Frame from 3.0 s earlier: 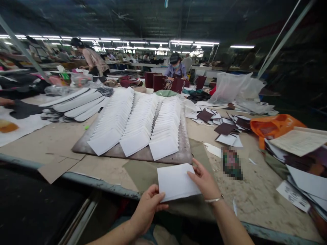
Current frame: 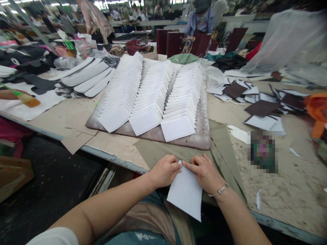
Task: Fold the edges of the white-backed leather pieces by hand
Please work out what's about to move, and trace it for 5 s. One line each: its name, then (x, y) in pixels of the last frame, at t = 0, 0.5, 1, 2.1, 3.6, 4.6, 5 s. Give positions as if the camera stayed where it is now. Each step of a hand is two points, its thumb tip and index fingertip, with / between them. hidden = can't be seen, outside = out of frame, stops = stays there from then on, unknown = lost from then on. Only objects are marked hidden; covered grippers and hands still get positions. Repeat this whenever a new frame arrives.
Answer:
left hand: (181, 170)/(182, 168) (180, 171)/(184, 160) (180, 171)/(184, 164) (180, 171)/(184, 165) (184, 170)/(191, 171) (184, 172)/(195, 171) (185, 173)/(197, 173)
right hand: (196, 168)/(181, 162) (192, 170)/(181, 164) (194, 168)/(188, 162) (194, 171)/(188, 169) (197, 175)/(193, 174) (202, 177)/(197, 176) (206, 179)/(197, 177)

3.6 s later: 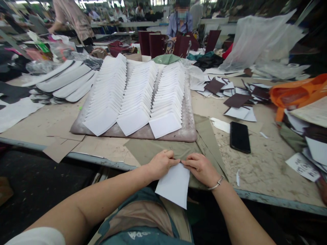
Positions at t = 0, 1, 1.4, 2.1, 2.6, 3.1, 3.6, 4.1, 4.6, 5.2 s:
white-backed leather piece: (174, 183) (174, 184) (174, 185) (175, 186) (175, 184) (175, 183) (176, 181) (174, 183) (172, 187) (179, 166)
left hand: (174, 163)/(181, 163) (174, 164)/(184, 162) (175, 165)/(185, 163) (176, 165)/(185, 165) (176, 166)/(185, 165) (172, 165)/(178, 161) (167, 158)/(173, 157) (164, 163)/(171, 158) (168, 155)/(175, 149) (166, 159)/(169, 147)
right hand: (185, 165)/(182, 165) (190, 166)/(186, 166) (193, 167)/(186, 167) (197, 170)/(188, 167) (190, 162)/(192, 162) (188, 164)/(197, 167) (183, 162)/(193, 165) (178, 160)/(189, 163) (179, 164)/(176, 161) (195, 158)/(197, 149)

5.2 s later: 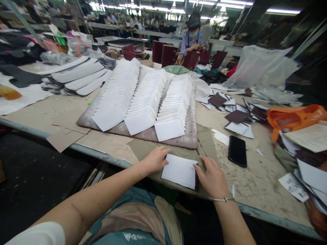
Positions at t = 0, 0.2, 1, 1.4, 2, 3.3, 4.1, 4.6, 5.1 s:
white-backed leather piece: (180, 171) (179, 170) (179, 174) (179, 175) (179, 175) stops
left hand: (168, 162)/(171, 152) (168, 161)/(171, 154) (169, 159)/(174, 156) (170, 159)/(173, 161) (166, 161)/(174, 161) (163, 158)/(170, 159) (176, 163)/(182, 164) stops
right hand: (196, 164)/(198, 157) (186, 162)/(184, 153) (183, 164)/(178, 162) (184, 164)/(177, 160) (185, 164)/(176, 160) (185, 166)/(174, 161) (188, 165)/(184, 163) (187, 166)/(183, 168) (191, 167)/(187, 164)

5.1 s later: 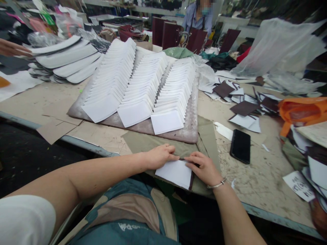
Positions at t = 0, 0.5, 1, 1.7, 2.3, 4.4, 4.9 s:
left hand: (171, 159)/(179, 160) (172, 161)/(183, 161) (170, 159)/(179, 159) (154, 163)/(165, 161) (153, 163)/(164, 160) unknown
right hand: (188, 163)/(184, 159) (187, 163)/(183, 164) (187, 163)/(183, 164) (190, 168)/(175, 161) (189, 163)/(192, 148) unknown

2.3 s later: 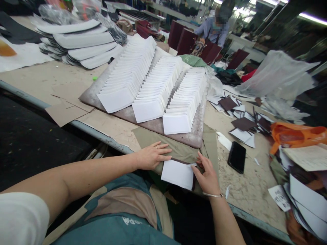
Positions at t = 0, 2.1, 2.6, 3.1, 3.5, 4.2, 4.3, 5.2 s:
white-backed leather piece: (178, 174) hidden hidden (241, 124) stops
white-backed leather piece: (177, 124) (177, 124) (177, 124) (177, 124) (176, 125) (182, 129) (196, 134) (171, 175)

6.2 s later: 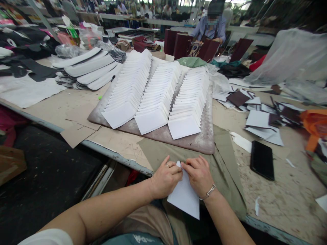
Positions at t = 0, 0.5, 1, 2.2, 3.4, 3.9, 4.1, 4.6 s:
left hand: (181, 178)/(184, 175) (178, 166)/(183, 161) (178, 167)/(182, 162) (176, 166)/(182, 162) (189, 170)/(188, 171) (186, 172)/(189, 170) (186, 171)/(189, 170) (187, 173)/(194, 172)
right hand: (187, 168)/(180, 166) (186, 168)/(179, 166) (194, 168)/(189, 164) (191, 171)/(184, 168) (195, 172)/(192, 173) (199, 173)/(198, 161) (200, 174)/(196, 170) (198, 174)/(194, 175)

